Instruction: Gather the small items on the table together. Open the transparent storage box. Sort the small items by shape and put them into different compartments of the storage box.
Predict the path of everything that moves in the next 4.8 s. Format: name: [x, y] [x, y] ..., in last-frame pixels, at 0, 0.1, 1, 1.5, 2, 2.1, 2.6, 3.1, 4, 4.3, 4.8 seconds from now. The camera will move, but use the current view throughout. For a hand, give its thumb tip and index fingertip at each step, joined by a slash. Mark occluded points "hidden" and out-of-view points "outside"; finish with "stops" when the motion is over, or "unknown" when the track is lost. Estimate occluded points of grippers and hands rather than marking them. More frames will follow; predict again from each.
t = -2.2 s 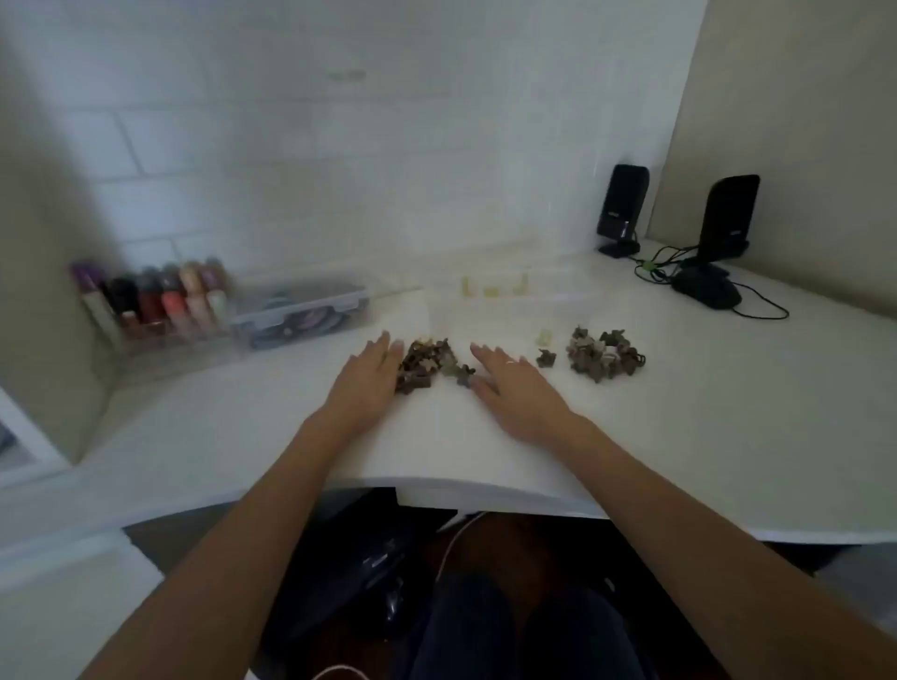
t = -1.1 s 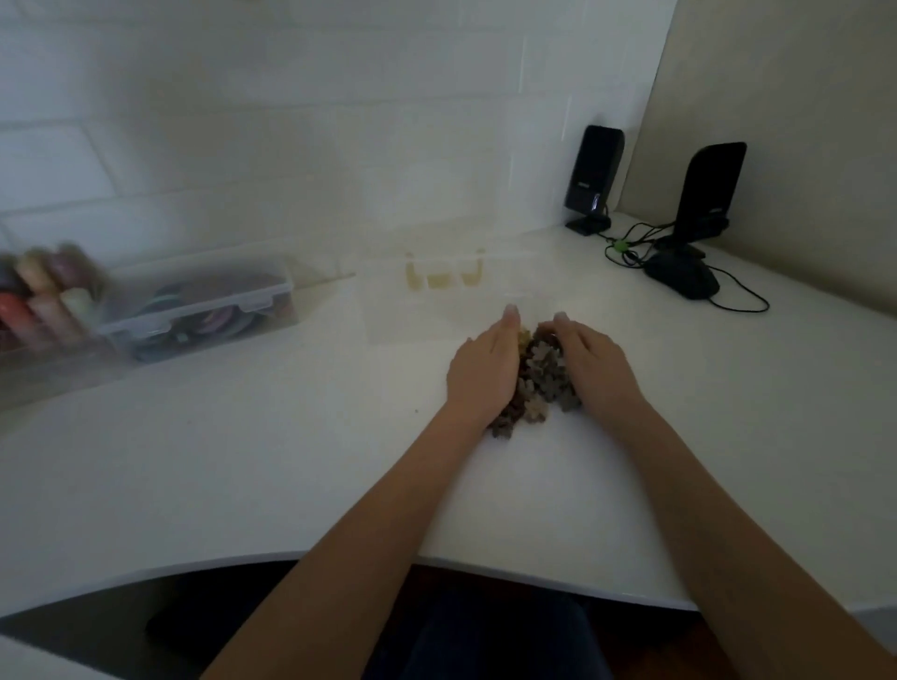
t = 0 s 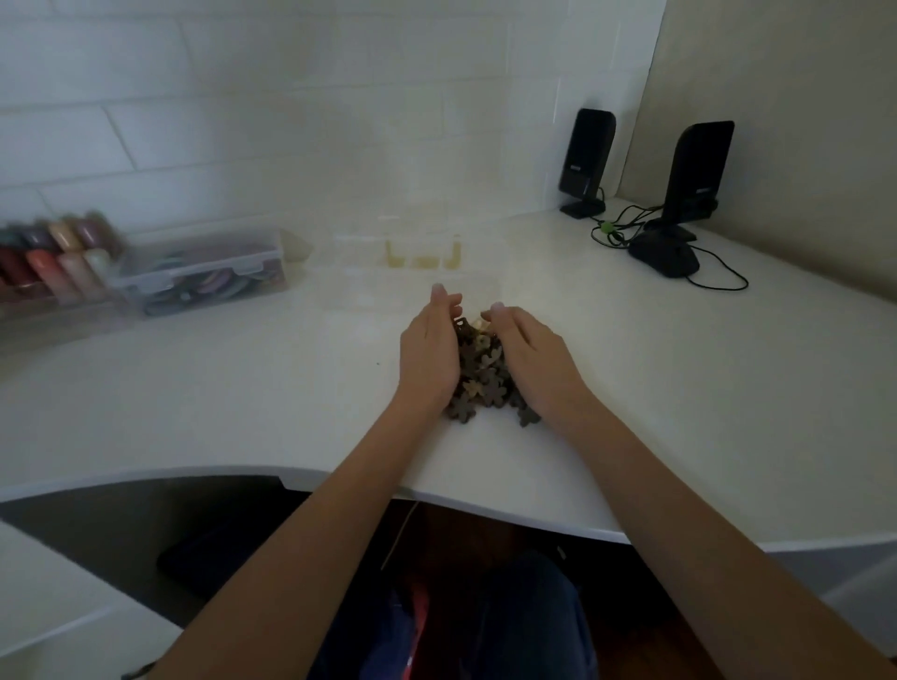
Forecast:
transparent storage box with yellow handle: [418, 275] [418, 275] [418, 275] [418, 275] [402, 282] [400, 275] [399, 271] [421, 267] [436, 253] [436, 262] [422, 253]
pile of small brown hair clips: [484, 376] [481, 375] [474, 377] [436, 362] stops
pale yellow square hair clip: hidden hidden hidden [472, 334] [472, 334] [472, 334] [472, 334] [435, 324] [364, 305] [359, 316] [353, 309]
left hand: [430, 286]/[461, 294] [420, 286]/[456, 295] [435, 292]/[462, 317] [309, 260]/[339, 258] [316, 243]/[333, 251] [311, 243]/[329, 245] [320, 281]/[321, 225] [358, 293]/[340, 221] [367, 275]/[381, 250] [366, 289]/[377, 249] [357, 279]/[365, 235]
right hand: [494, 302]/[480, 321] [473, 323]/[474, 304] [470, 317]/[463, 325] [502, 255]/[498, 226] [486, 257]/[477, 278] [489, 261]/[474, 277] [488, 279]/[479, 269] [466, 319]/[458, 308] [369, 295]/[371, 293] [425, 302]/[416, 299] [432, 325]/[426, 318]

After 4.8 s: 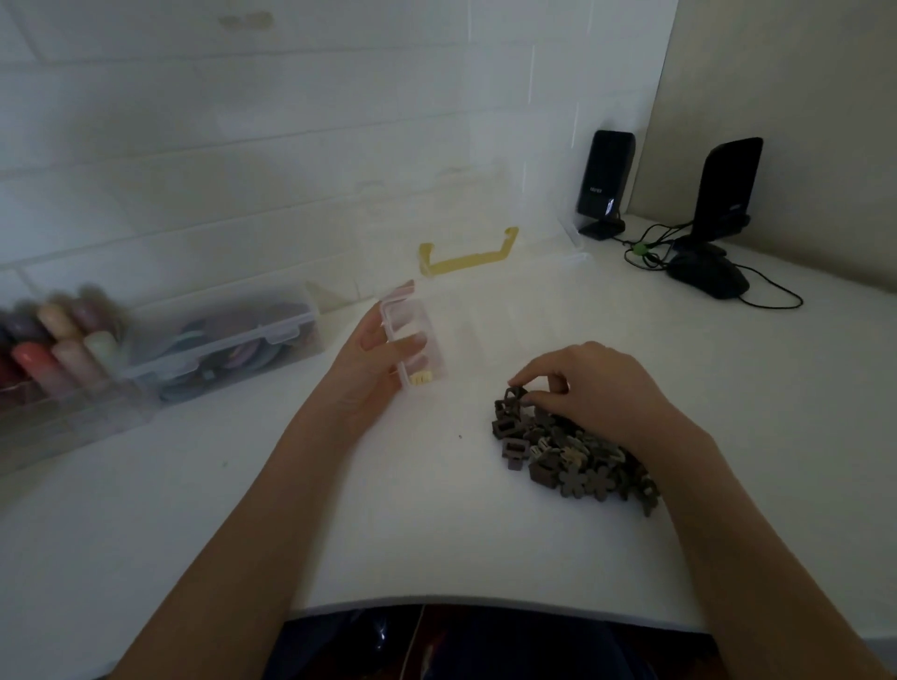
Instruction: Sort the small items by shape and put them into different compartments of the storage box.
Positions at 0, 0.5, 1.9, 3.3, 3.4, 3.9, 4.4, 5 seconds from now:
transparent storage box with yellow handle: [484, 303] [494, 299] [488, 309] [494, 310] [482, 305] [469, 305] [476, 303] [510, 304]
dark brown openwork hair clip: [516, 394] [482, 354] [408, 369] hidden hidden hidden hidden hidden
brown square hair clip: [505, 409] [505, 409] [490, 408] [413, 384] [409, 384] [405, 380] [411, 382] [435, 391]
dark brown square hair clip: [505, 428] [505, 428] [505, 428] [505, 428] [505, 428] [498, 435] [494, 381] [432, 369]
left hand: [428, 343]/[420, 289] [427, 327]/[436, 295] [410, 320]/[423, 286] [419, 322]/[427, 289] [409, 318]/[419, 285] [400, 313]/[405, 284] [408, 318]/[415, 284] [429, 331]/[439, 297]
right hand: [517, 386]/[505, 377] [489, 358]/[488, 342] [486, 392]/[478, 374] [430, 375]/[399, 367] [441, 363]/[424, 352] [479, 427]/[472, 409] [475, 369]/[481, 368] [434, 361]/[434, 359]

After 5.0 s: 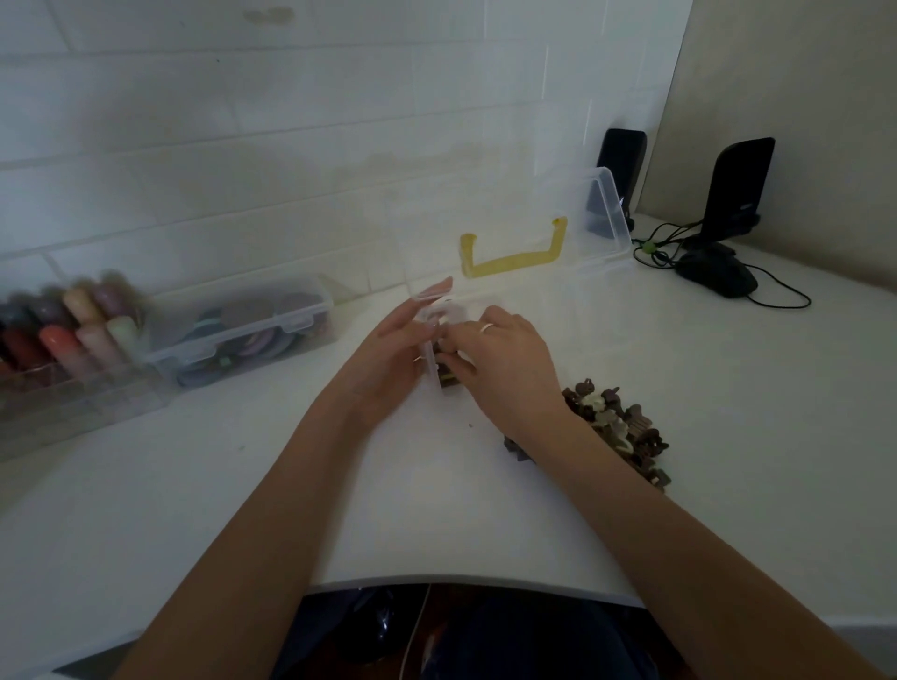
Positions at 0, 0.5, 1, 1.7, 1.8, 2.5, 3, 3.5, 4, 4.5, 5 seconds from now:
transparent storage box with yellow handle: [521, 297] [494, 294] [492, 296] [492, 296] [492, 295] [498, 297] [503, 299] [484, 295] [489, 297] [493, 296] [495, 306]
brown square hair clip: [448, 379] [437, 372] [433, 371] [436, 372] [435, 372] hidden hidden [432, 368] [428, 372] stops
dark brown square hair clip: [444, 359] [427, 349] [421, 347] [424, 348] [424, 348] hidden hidden hidden hidden hidden hidden
taupe square hair clip: [514, 447] [514, 447] [517, 440] [498, 367] [486, 357] hidden hidden [418, 335] [416, 337] [413, 338] hidden
small brown flower hair clip: hidden hidden hidden [510, 409] [510, 409] [510, 409] [510, 409] [510, 409] [486, 364] [462, 348] [458, 369]
left hand: [442, 322]/[451, 289] [425, 305]/[434, 280] [421, 306]/[431, 281] [434, 307]/[435, 279] [428, 306]/[434, 280] [422, 312]/[434, 285] [439, 315]/[446, 290] [422, 287]/[431, 298] [419, 299]/[431, 281] [418, 301]/[430, 279] [413, 317]/[429, 281]
right hand: [446, 352]/[447, 349] [475, 347]/[474, 348] [504, 448]/[499, 432] [485, 366]/[477, 357] [484, 352]/[465, 340] [431, 317]/[420, 320] [436, 332]/[426, 338] [486, 361]/[468, 354] [496, 377]/[480, 363] [482, 353]/[466, 344] [537, 380]/[519, 366]

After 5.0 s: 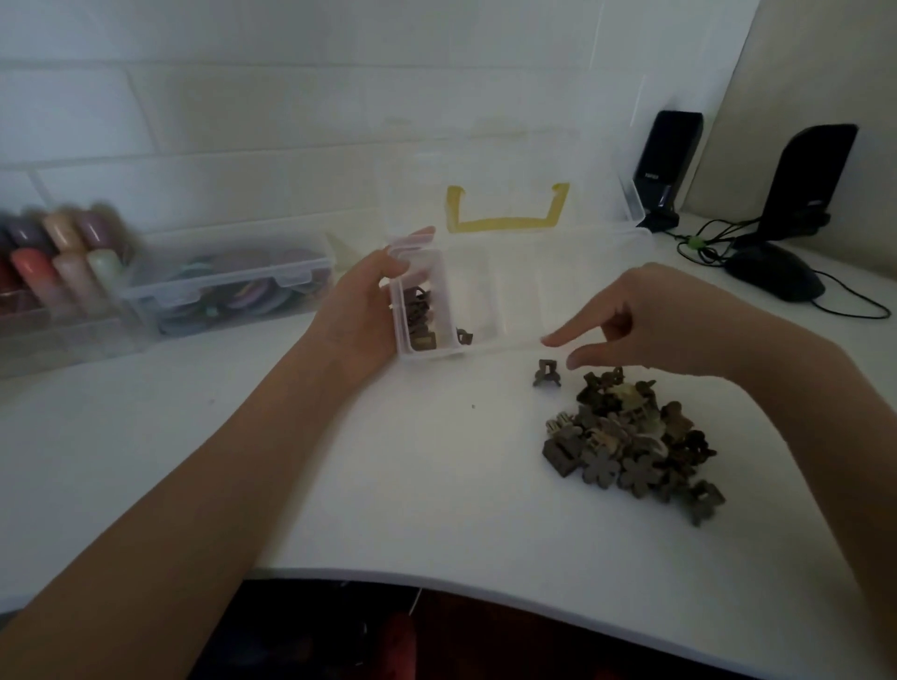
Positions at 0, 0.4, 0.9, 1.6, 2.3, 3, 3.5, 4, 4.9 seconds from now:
transparent storage box with yellow handle: [516, 269] [512, 269] [514, 268] [566, 275] [512, 271] [519, 273] [551, 269] [531, 262] [532, 274]
brown square hair clip: [423, 341] [421, 341] [421, 344] [460, 359] [417, 341] [425, 344] [456, 354] [445, 344] [440, 348]
small brown flower hair clip: [464, 336] [461, 337] [463, 339] [502, 355] [459, 337] [467, 339] [477, 341] stops
gray-brown flower hair clip: [547, 373] [547, 373] [510, 329] [482, 321] [458, 314] [466, 317] hidden hidden [478, 322]
dark brown claw hair clip: [600, 384] [600, 384] [600, 384] [589, 390] [581, 394] [545, 381] [446, 290] [430, 294] [431, 296]
beige flower hair clip: hidden hidden hidden hidden [560, 425] [560, 425] [560, 425] [560, 425] [544, 375]
left hand: [419, 272]/[442, 235] [412, 275]/[443, 237] [417, 271]/[446, 236] [465, 290]/[484, 245] [414, 279]/[437, 233] [422, 280]/[446, 235] [448, 278]/[470, 257] [436, 269]/[458, 253] [435, 276]/[457, 243]
right hand: [557, 360]/[537, 341] [552, 357]/[512, 345] [505, 342]/[495, 325] [525, 341]/[513, 341] [565, 386]/[538, 371] [535, 382]/[536, 367] [469, 332]/[479, 321] [455, 297]/[448, 295] [542, 379]/[530, 373]

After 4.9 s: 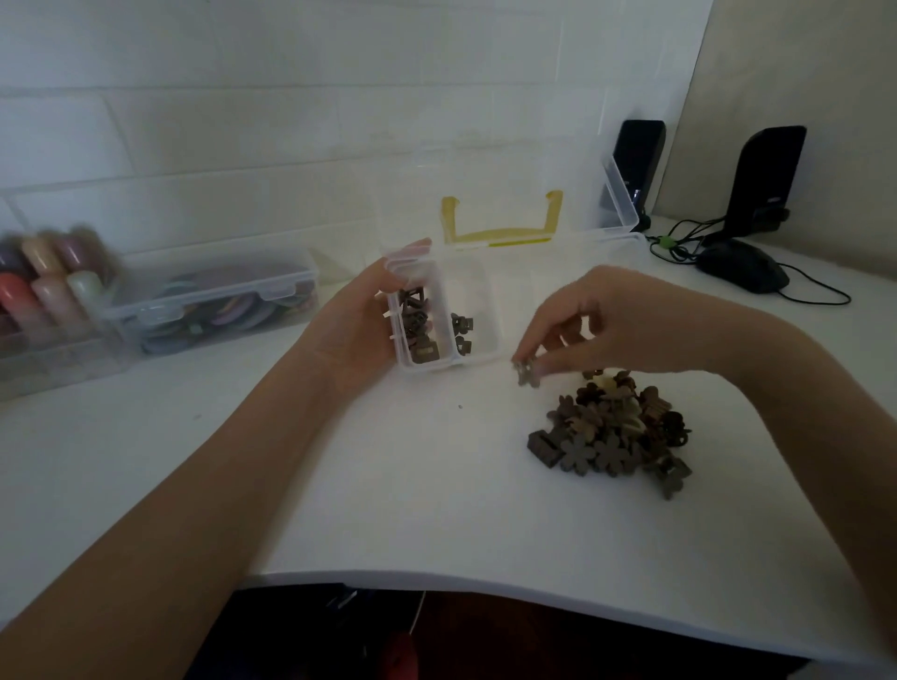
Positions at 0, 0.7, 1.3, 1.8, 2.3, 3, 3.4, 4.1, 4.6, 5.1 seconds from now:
beige flower hair clip: [527, 372] [470, 298] [465, 305] stops
brown flower hair clip: [577, 453] [577, 453] [577, 453] [576, 454] [558, 412] [454, 291] stops
brown rectangular hair clip: [544, 447] [544, 447] [544, 447] [544, 447] [544, 447] [544, 447] [544, 447] [481, 393] [411, 296] [410, 298]
right hand: [524, 373]/[512, 369] [490, 280]/[491, 304] [558, 397]/[531, 398] [560, 436]/[557, 419] [545, 407]/[567, 395] [444, 280]/[458, 282] [463, 261]/[458, 264] [473, 399]/[462, 384] [410, 294]/[421, 281] [424, 272]/[414, 264]

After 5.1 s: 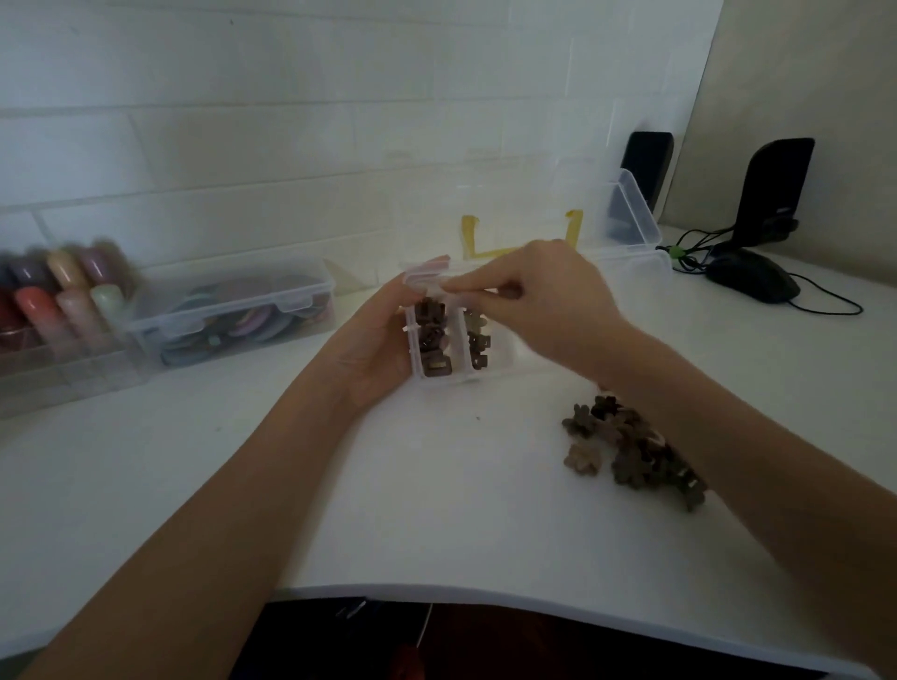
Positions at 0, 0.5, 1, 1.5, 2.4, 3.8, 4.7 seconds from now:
transparent storage box with yellow handle: [533, 286] [529, 289] [531, 288] [527, 288] [525, 289] [534, 291] [504, 287]
brown square hair clip: [437, 366] [432, 363] [433, 365] [433, 365] [432, 364] [436, 368] [420, 355]
dark gray flower hair clip: [580, 422] [580, 422] [553, 389] [472, 340] [478, 350] [481, 357] [466, 342]
tan flower hair clip: [583, 457] [583, 457] [583, 457] [583, 457] [583, 457] [474, 323] [456, 318]
left hand: [443, 288]/[461, 267] [438, 293]/[455, 264] [438, 290]/[455, 262] [439, 289]/[457, 260] [440, 291]/[454, 262] [445, 296]/[467, 268] [415, 290]/[429, 268]
right hand: [444, 286]/[434, 278] [581, 407]/[557, 392] [542, 378]/[546, 380] [451, 313]/[458, 310] [579, 465]/[575, 430] [464, 331]/[461, 328] [579, 356]/[597, 356]

